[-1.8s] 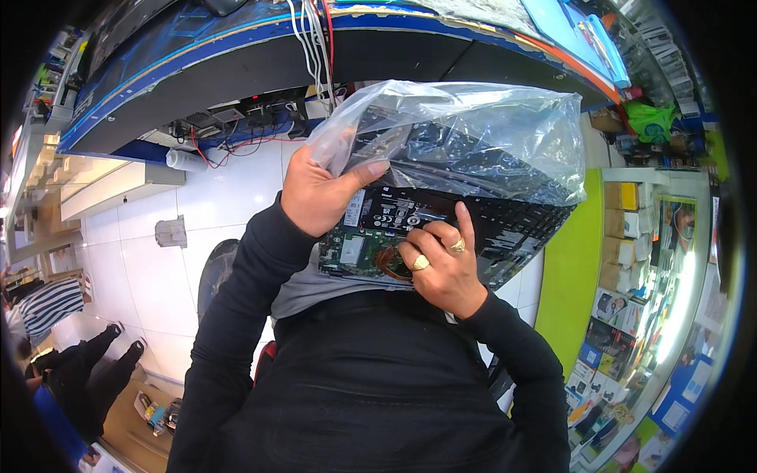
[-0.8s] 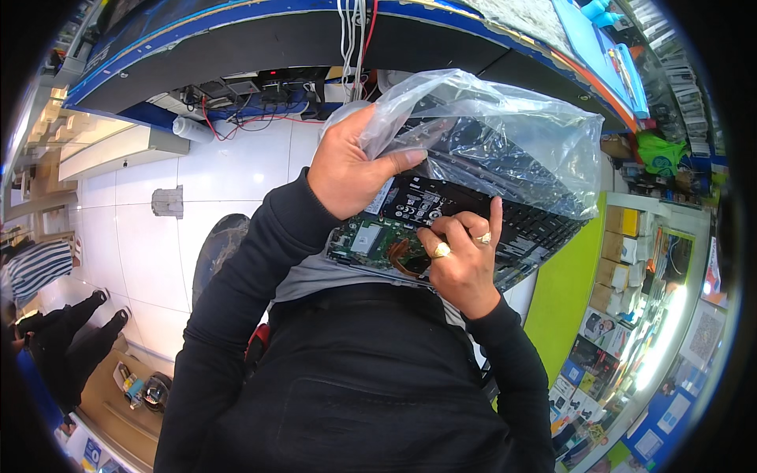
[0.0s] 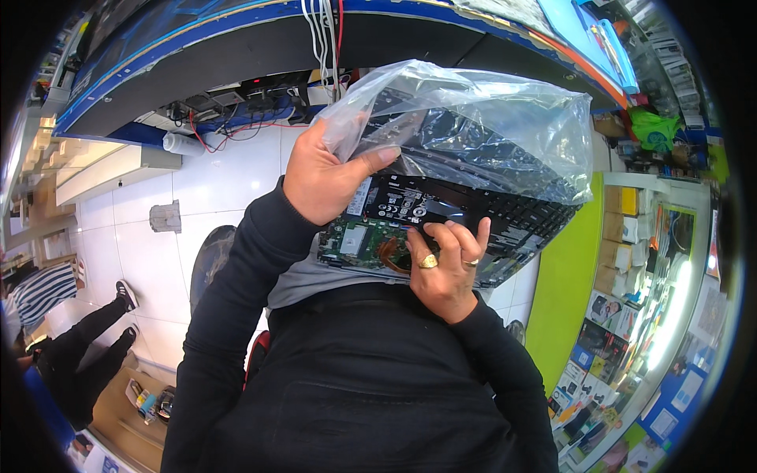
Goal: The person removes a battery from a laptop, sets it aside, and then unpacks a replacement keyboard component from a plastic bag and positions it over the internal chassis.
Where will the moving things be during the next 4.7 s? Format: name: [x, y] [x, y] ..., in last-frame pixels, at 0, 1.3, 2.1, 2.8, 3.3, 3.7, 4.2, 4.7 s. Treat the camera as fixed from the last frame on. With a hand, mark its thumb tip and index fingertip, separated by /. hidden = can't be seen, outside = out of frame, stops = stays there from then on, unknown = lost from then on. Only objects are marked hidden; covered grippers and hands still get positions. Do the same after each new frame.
silver Acer laptop: [432, 210] [435, 213] [442, 216] [452, 226] [463, 230] stops
black replacement keyboard: [467, 168] [466, 171] [467, 170] [472, 180] [479, 181] stops
clear plastic bag: [461, 127] [462, 130] [464, 127] [471, 123] [479, 125] [484, 125] stops
left hand: [393, 154]/[388, 115] [391, 156]/[389, 115] [391, 154]/[389, 115] [371, 151]/[366, 113] [367, 145]/[361, 113] [361, 147]/[353, 113] [363, 147]/[354, 115] [371, 143]/[361, 116]
right hand: [421, 249]/[414, 236] [411, 243]/[409, 233] [425, 254]/[418, 241] [539, 234]/[553, 228] [576, 199]/[568, 195] [582, 199]/[577, 192] stops

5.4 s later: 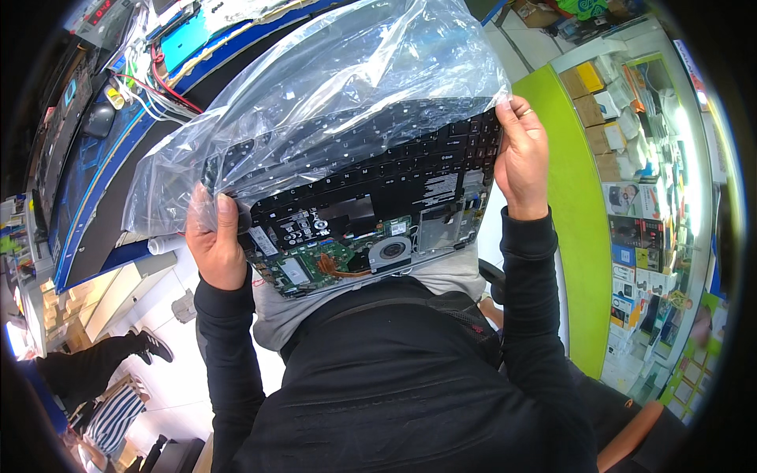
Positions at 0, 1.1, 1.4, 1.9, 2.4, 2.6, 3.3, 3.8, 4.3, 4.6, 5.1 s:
silver Acer laptop: [367, 221] [367, 222] [367, 224] [373, 231] [379, 238] [380, 242] [377, 236] [376, 228] [396, 234] stops
black replacement keyboard: [358, 160] [358, 160] [361, 164] [368, 191] [375, 211] [383, 221] [408, 315] [393, 264] [375, 273] [377, 274] [369, 275]
clear plastic bag: [331, 101] [330, 103] [332, 105] [345, 133] [359, 144] [355, 149] [395, 242] [370, 200] [347, 195] [336, 191] [320, 197]
left hand: [225, 196]/[227, 182] [223, 195]/[222, 180] [224, 201]/[218, 177] [222, 231]/[208, 201] [218, 261]/[198, 229] [222, 270]/[199, 238] [237, 349]/[237, 321] [230, 305]/[237, 291] [223, 299]/[224, 280] [224, 303]/[220, 277] [223, 295]/[214, 265]
right hand: [504, 101]/[495, 96] [506, 102]/[495, 98] [515, 107]/[502, 102] [534, 133]/[523, 125] [547, 153]/[532, 145] [554, 163]/[537, 148] [580, 242]/[551, 243] [572, 211]/[559, 182] [442, 279]/[441, 264] [465, 276]/[468, 274] [449, 271]/[451, 262]

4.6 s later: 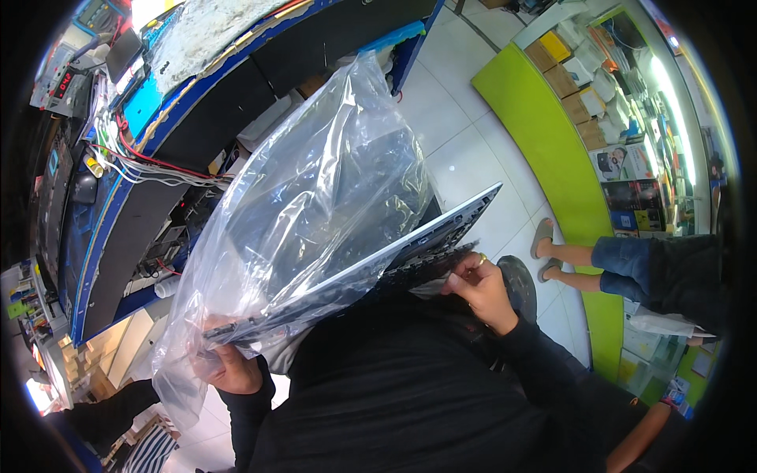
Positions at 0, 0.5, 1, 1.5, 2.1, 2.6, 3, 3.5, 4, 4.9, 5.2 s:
silver Acer laptop: [367, 254] [367, 250] [366, 228] [340, 224] [339, 231] [344, 234] [357, 258] [367, 264] [364, 264] stops
black replacement keyboard: [355, 296] [349, 297] [361, 277] [355, 256] [369, 267] [373, 269] [404, 323] [418, 356] [420, 353] [413, 338] [406, 327]
clear plastic bag: [302, 225] [290, 232] [271, 229] [255, 244] [253, 268] [251, 281] [289, 313] [284, 330] [282, 326] [267, 327] [267, 327]
left hand: [219, 342]/[213, 320] [218, 335]/[207, 309] [209, 338]/[191, 311] [217, 332]/[197, 302] [289, 331]/[270, 308] [276, 336]/[256, 319] [277, 353]/[252, 338] [279, 355]/[249, 341] [279, 353]/[245, 339] [276, 363]/[230, 351] [274, 363]/[226, 351]
right hand: [450, 280]/[454, 277] [434, 277]/[436, 268] [474, 246]/[485, 244] [500, 190]/[496, 184] [510, 201]/[508, 192] [510, 208]/[514, 198] [526, 258]/[530, 239] [528, 286]/[542, 260] [527, 278]/[539, 259] [543, 259]/[527, 251] [543, 240]/[530, 236]

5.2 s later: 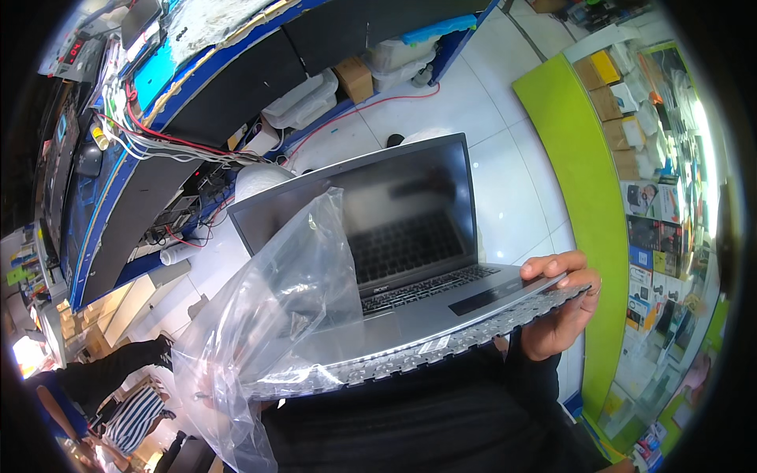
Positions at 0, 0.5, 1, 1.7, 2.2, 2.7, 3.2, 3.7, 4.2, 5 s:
silver Acer laptop: [381, 281] [396, 272] [397, 268] [388, 273] [392, 255] [380, 255] [386, 249] [381, 250] [382, 249] [374, 254]
black replacement keyboard: [420, 355] [413, 308] [412, 311] [425, 353] [381, 232] [363, 211] [361, 205] [357, 207] [359, 202] [363, 206]
clear plastic bag: [272, 322] [247, 297] [245, 291] [263, 321] [220, 248] [208, 244] [204, 232] stops
left hand: [275, 359]/[226, 342] [276, 339]/[219, 321] [275, 339]/[208, 324] [275, 355]/[201, 338] [279, 296]/[179, 272] [261, 280]/[178, 263] [264, 271]/[177, 245] [261, 271]/[177, 246] [261, 274]/[178, 245] [266, 275]/[177, 245]
right hand: [579, 294]/[565, 285] [572, 257]/[565, 232] [580, 266]/[570, 224] [573, 335]/[594, 239] [550, 179]/[543, 133] [609, 252]/[649, 189] [614, 274]/[666, 228] [610, 274]/[662, 226] [611, 260]/[653, 222] [538, 227]/[545, 194]

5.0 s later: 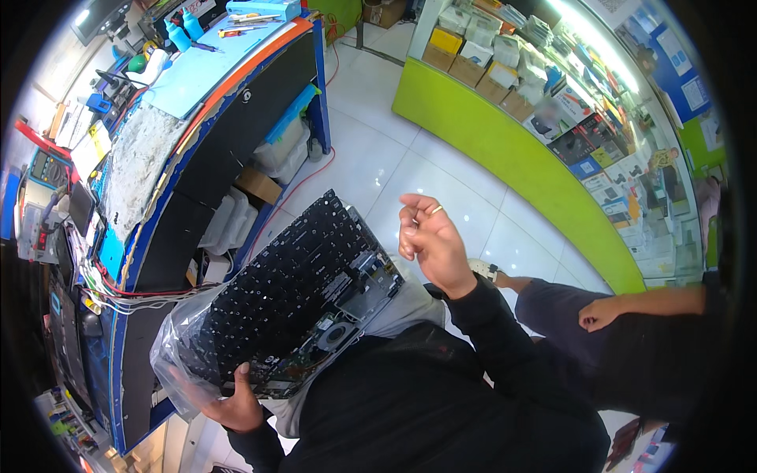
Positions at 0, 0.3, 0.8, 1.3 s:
right hand: [409, 231]/[403, 202] [379, 258]/[384, 237] [365, 257]/[372, 237] [368, 241]/[374, 220]

